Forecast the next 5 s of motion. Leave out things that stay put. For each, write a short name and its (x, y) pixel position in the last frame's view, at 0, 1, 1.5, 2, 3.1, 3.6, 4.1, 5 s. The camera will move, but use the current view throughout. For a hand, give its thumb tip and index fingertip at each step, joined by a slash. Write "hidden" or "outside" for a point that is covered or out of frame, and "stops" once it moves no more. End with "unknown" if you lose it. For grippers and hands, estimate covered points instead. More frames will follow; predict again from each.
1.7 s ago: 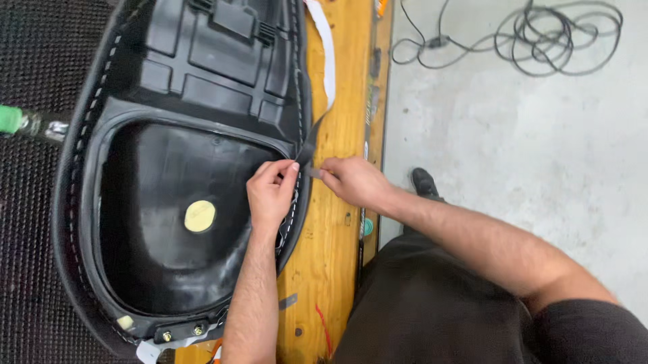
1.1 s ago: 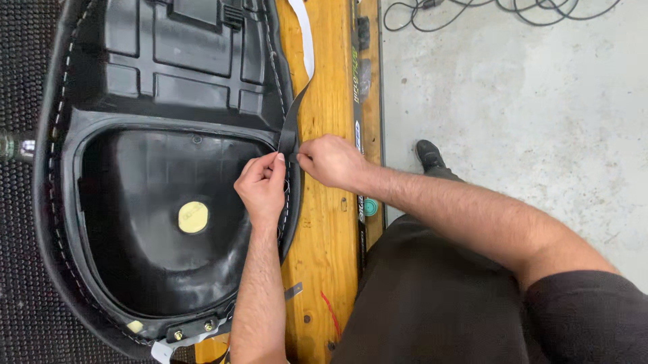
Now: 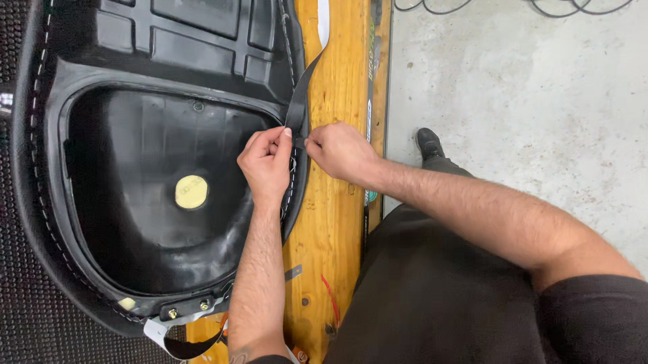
black and white fabric strip: (302, 89) (300, 92) (301, 92) (298, 93) (293, 101) (292, 102) (292, 103) (317, 161)
small metal cutter blade: (301, 144) (298, 151) (301, 152) (302, 156) (304, 163) (304, 167) (303, 169) (313, 172)
left hand: (284, 130)/(282, 127) (285, 130)/(282, 127) (285, 130)/(282, 128) (282, 130)/(280, 128) (281, 130)/(278, 128) (280, 131)/(278, 128) (278, 130)/(277, 127) (299, 172)/(300, 169)
right hand: (310, 141)/(320, 153) (309, 149)/(318, 159) (312, 153)/(320, 162) (312, 155)/(321, 167) (315, 164)/(323, 176) (314, 170)/(321, 182) (312, 172)/(321, 185) (322, 172)/(330, 180)

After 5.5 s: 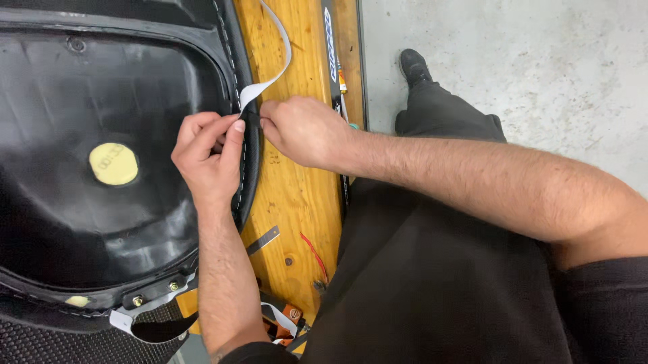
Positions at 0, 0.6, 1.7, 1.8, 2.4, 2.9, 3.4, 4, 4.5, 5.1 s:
black and white fabric strip: (251, 92) (241, 84) (238, 78) (238, 78) (235, 76) (231, 76) (230, 76) (225, 80) stops
small metal cutter blade: (255, 116) (251, 120) (248, 131) (247, 130) (248, 133) (247, 138) (248, 141) (247, 146) (248, 151) (247, 157)
left hand: (239, 122)/(237, 116) (227, 120)/(224, 115) (225, 117)/(223, 113) (226, 116)/(222, 113) (224, 116)/(222, 113) (221, 115)/(221, 116) (219, 115)/(218, 114) (217, 118)/(219, 118) stops
right hand: (266, 119)/(275, 130) (262, 121)/(273, 133) (264, 130)/(277, 143) (262, 130)/(274, 142) (262, 135)/(276, 147) (261, 138)/(275, 150) (260, 142)/(273, 155) (256, 148)/(274, 158) (256, 156)/(275, 164) (257, 159)/(274, 167)

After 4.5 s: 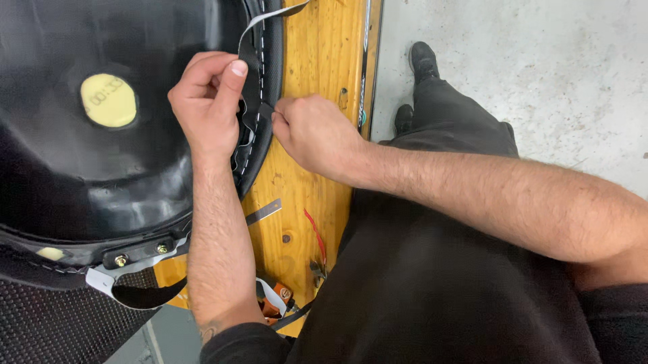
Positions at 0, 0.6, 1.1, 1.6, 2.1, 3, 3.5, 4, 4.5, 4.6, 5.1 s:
black and white fabric strip: (254, 21) (254, 19) (277, 59) (267, 58) (267, 59) (255, 55) (251, 60) (249, 62) (247, 62) (247, 64) (239, 63)
small metal cutter blade: (266, 109) (265, 116) (273, 115) (264, 119) (261, 120) (259, 132) (257, 138) (256, 138) (255, 143) (255, 144) (253, 148)
left hand: (239, 63)/(239, 65) (240, 62)/(242, 64) (244, 104)/(240, 102) (243, 107)/(237, 105) (244, 107)/(238, 105) (241, 106)/(235, 105) (234, 107)/(231, 107) (233, 107)/(229, 106) (230, 107)/(227, 106) stops
right hand: (276, 116)/(293, 129) (276, 119)/(291, 132) (287, 118)/(299, 131) (276, 126)/(288, 143) (279, 123)/(290, 138) (272, 141)/(281, 156) (269, 144)/(284, 162) (270, 146)/(283, 164) (268, 151)/(283, 166) stops

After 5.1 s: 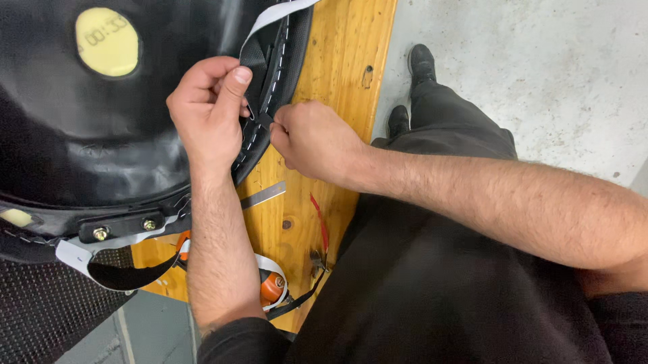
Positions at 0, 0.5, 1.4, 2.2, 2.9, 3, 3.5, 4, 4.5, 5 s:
black and white fabric strip: (264, 19) (257, 19) (268, 92) (276, 90) stops
small metal cutter blade: (265, 119) (263, 125) (265, 127) (266, 130) (262, 133) (262, 133) (261, 134) (260, 134) (259, 139) (256, 140)
left hand: (243, 69)/(239, 66) (239, 69)/(235, 68) (254, 135)/(242, 119) (248, 133)/(247, 137) (243, 133)/(243, 136) stops
right hand: (278, 128)/(293, 146) (275, 132)/(293, 150) (279, 136)/(288, 155) (277, 132)/(289, 151) (277, 138)/(286, 160) (277, 139)/(284, 161) (276, 139)/(284, 160) (274, 140)/(278, 162) (276, 149)/(282, 172) (269, 149)/(277, 170)

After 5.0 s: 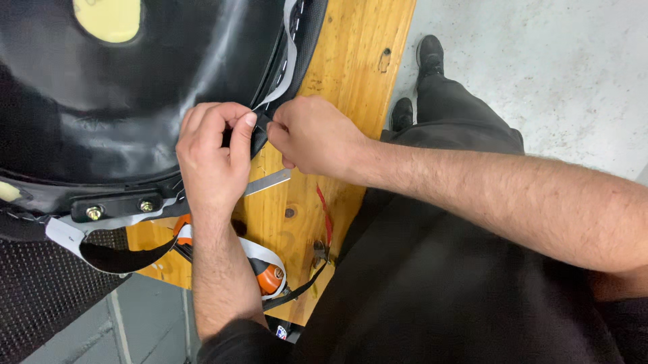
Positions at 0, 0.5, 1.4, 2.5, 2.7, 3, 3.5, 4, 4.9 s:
black and white fabric strip: (290, 69) (285, 74) (278, 81) (273, 80) (271, 80) (269, 77) (265, 74) (261, 73) (255, 86)
small metal cutter blade: (263, 121) (262, 128) (264, 127) (255, 132) (254, 135) (252, 136) (251, 137) (247, 143) (243, 146)
left hand: (250, 112)/(247, 119) (245, 112)/(243, 117) (238, 113)/(240, 119) (238, 111)/(238, 115) (236, 111)/(237, 116) (235, 111)/(236, 116) (232, 109)/(233, 114) (229, 113)/(231, 119) (233, 119)/(233, 122)
right hand: (277, 132)/(284, 154) (275, 140)/(287, 162) (277, 137)/(284, 156) (268, 142)/(274, 160) (269, 144)/(274, 164) (265, 144)/(273, 164) (264, 147)/(269, 168) (256, 146)/(270, 173) (250, 150)/(265, 175)

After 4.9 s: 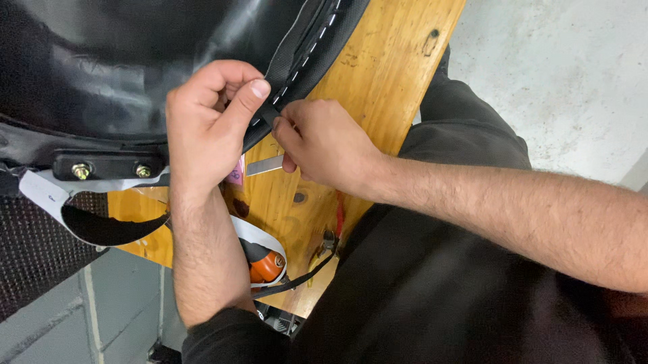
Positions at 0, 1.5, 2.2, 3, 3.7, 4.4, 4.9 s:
black motorcycle seat: (154, 25) (154, 25) (154, 25) (154, 25) outside hidden hidden
black and white fabric strip: (288, 49) (281, 48) (280, 46) outside outside outside outside
small metal cutter blade: (269, 115) (260, 122) (262, 126) (370, 40) outside outside outside
left hand: (262, 83)/(261, 86) (258, 78)/(256, 82) (256, 78)/(253, 80) (238, 35)/(231, 21) unknown
right hand: (277, 121)/(289, 152) (268, 131)/(279, 159) (269, 139)/(278, 166) (390, 47)/(365, 73) outside/(351, 12) outside outside

